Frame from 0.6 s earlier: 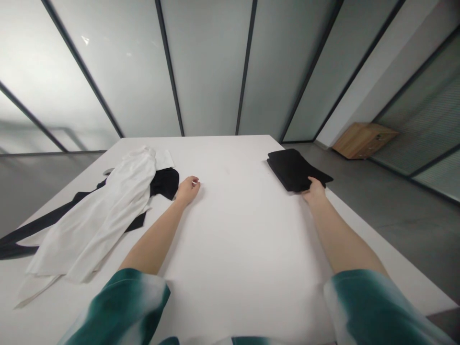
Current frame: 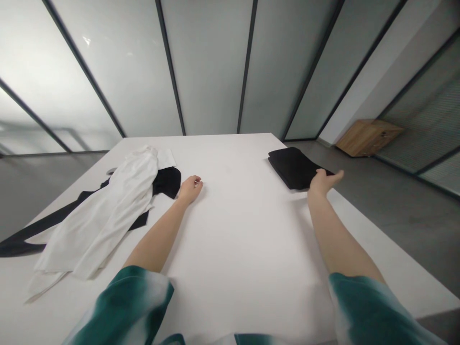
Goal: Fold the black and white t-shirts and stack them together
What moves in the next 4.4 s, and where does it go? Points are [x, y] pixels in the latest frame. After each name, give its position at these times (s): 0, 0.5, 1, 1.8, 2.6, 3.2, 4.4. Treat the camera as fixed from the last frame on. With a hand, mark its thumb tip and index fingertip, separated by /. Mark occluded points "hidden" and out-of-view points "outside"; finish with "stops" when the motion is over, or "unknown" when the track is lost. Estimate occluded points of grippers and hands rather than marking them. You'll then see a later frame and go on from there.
white t-shirt: [107, 215] [107, 215] [107, 215] [107, 215] [107, 215] [101, 208] [211, 188]
left hand: [200, 183]/[202, 181] [203, 188]/[203, 182] [203, 189]/[203, 183] [203, 188]/[203, 183] [186, 178]/[187, 176] [132, 166]/[137, 165] [240, 202]/[235, 192]
right hand: [315, 171]/[325, 163] [248, 186]/[245, 182] [249, 187]/[246, 182] [248, 187]/[246, 183] [248, 187]/[246, 183] [249, 186]/[246, 182] [252, 186]/[250, 182]

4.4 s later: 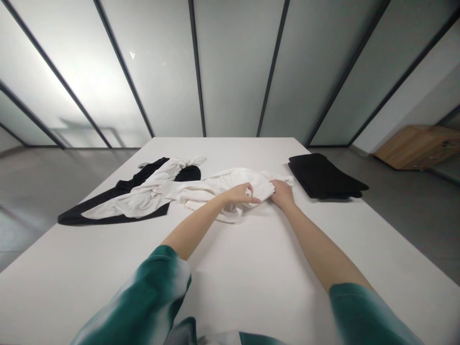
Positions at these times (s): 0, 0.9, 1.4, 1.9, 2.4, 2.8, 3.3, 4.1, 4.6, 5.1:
white t-shirt: [226, 187] [240, 184] [238, 188] [236, 188] [237, 186] [237, 184] [223, 184] [220, 187] [220, 190] [241, 208]
left hand: [254, 204]/[250, 194] [236, 178]/[240, 177] [203, 171]/[202, 178] [199, 169]/[203, 170] [209, 172]/[203, 166] [243, 196]/[237, 187] [241, 189]/[236, 190] [235, 183]/[233, 184] [237, 194]/[240, 194] [241, 198]/[242, 197]
right hand: [269, 190]/[266, 186] [264, 162]/[257, 170] [284, 177]/[285, 177] [276, 186]/[276, 179] [287, 183]/[284, 178] [263, 185]/[264, 182] [250, 190]/[242, 188] [246, 199]/[243, 197] [259, 180]/[254, 177] [252, 186]/[251, 185]

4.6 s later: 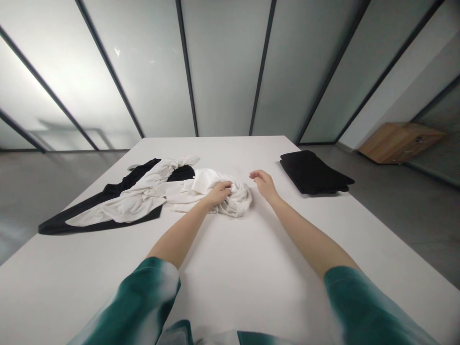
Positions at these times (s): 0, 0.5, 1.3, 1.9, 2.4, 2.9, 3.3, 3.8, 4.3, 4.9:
white t-shirt: [214, 190] [236, 207] [245, 201] [245, 198] [241, 187] [242, 190] [250, 208] [247, 177] [245, 182] [238, 181]
left hand: [231, 193]/[234, 193] [235, 196]/[236, 196] [225, 186]/[230, 182] [229, 192]/[221, 182] [211, 170]/[207, 167] [214, 205]/[214, 192] [199, 196]/[198, 192] [205, 150]/[200, 139] [226, 195]/[224, 185] [210, 192]/[205, 190]
right hand: [252, 178]/[247, 176] [246, 185]/[245, 184] [234, 194]/[232, 187] [253, 176]/[254, 174] [271, 172]/[269, 163] [260, 199]/[262, 191] [265, 201]/[262, 200] [262, 141]/[267, 131] [261, 186]/[267, 178] [264, 196]/[262, 192]

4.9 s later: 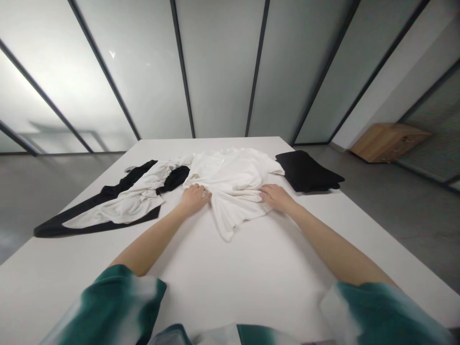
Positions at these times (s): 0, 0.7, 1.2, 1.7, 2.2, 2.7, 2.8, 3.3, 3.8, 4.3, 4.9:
white t-shirt: [236, 182] [233, 184] [233, 183] [235, 190] [234, 197] [234, 194] [233, 193] [230, 198] [228, 202] [234, 200] [239, 202]
left hand: [208, 193]/[204, 191] [191, 188]/[186, 183] [209, 196]/[201, 185] [196, 207]/[191, 193] [193, 221]/[190, 206] [217, 190]/[210, 181] [215, 191]/[208, 182] [211, 198]/[205, 185] [209, 201]/[204, 188] [211, 192]/[203, 187] [224, 186]/[222, 185]
right hand: [260, 195]/[258, 192] [276, 201]/[284, 200] [256, 194]/[259, 182] [268, 206]/[273, 194] [272, 204]/[277, 201] [251, 189]/[254, 182] [250, 190]/[254, 183] [246, 196]/[252, 190] [243, 200]/[254, 189] [256, 181]/[257, 183] [271, 160]/[273, 158]

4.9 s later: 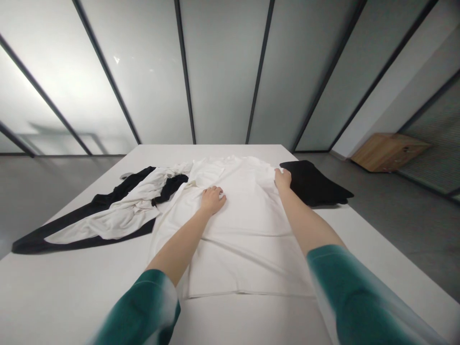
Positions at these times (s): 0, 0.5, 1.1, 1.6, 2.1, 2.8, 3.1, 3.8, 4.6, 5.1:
white t-shirt: [240, 213] [236, 213] [236, 211] [238, 213] [233, 214] stops
left hand: [224, 196]/[222, 195] [224, 197]/[223, 195] [225, 199]/[222, 190] [232, 208]/[228, 195] [205, 200]/[201, 189] [190, 186]/[187, 182] [195, 193]/[200, 190] [208, 172]/[212, 167] [203, 178]/[198, 178] [210, 186]/[205, 181]
right hand: [274, 170]/[275, 167] [242, 192]/[241, 187] [244, 192]/[247, 183] [246, 196]/[252, 187] [259, 202]/[264, 193] [266, 188]/[270, 186] [270, 192]/[271, 187] [270, 192]/[271, 187] [272, 191]/[272, 187] [254, 184]/[255, 181]

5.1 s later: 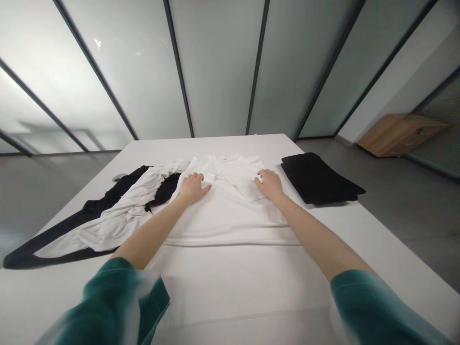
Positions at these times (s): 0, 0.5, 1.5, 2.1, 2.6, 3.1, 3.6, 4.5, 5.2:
white t-shirt: [231, 215] [227, 215] [230, 215] [227, 214] [226, 215] [229, 215] [232, 213] [230, 205] [229, 205]
left hand: [208, 185]/[202, 179] [207, 187]/[205, 187] [222, 186]/[221, 181] [213, 181]/[209, 174] [203, 180]/[197, 174] [187, 183]/[186, 181] [206, 188]/[201, 181] [208, 181]/[206, 177] [197, 219]/[196, 205]
right hand: [254, 181]/[255, 177] [242, 177]/[241, 182] [239, 176]/[241, 181] [244, 174]/[244, 180] [249, 182]/[250, 177] [271, 181]/[272, 181] [254, 187]/[258, 178] [243, 181]/[250, 171] [262, 214]/[265, 201]

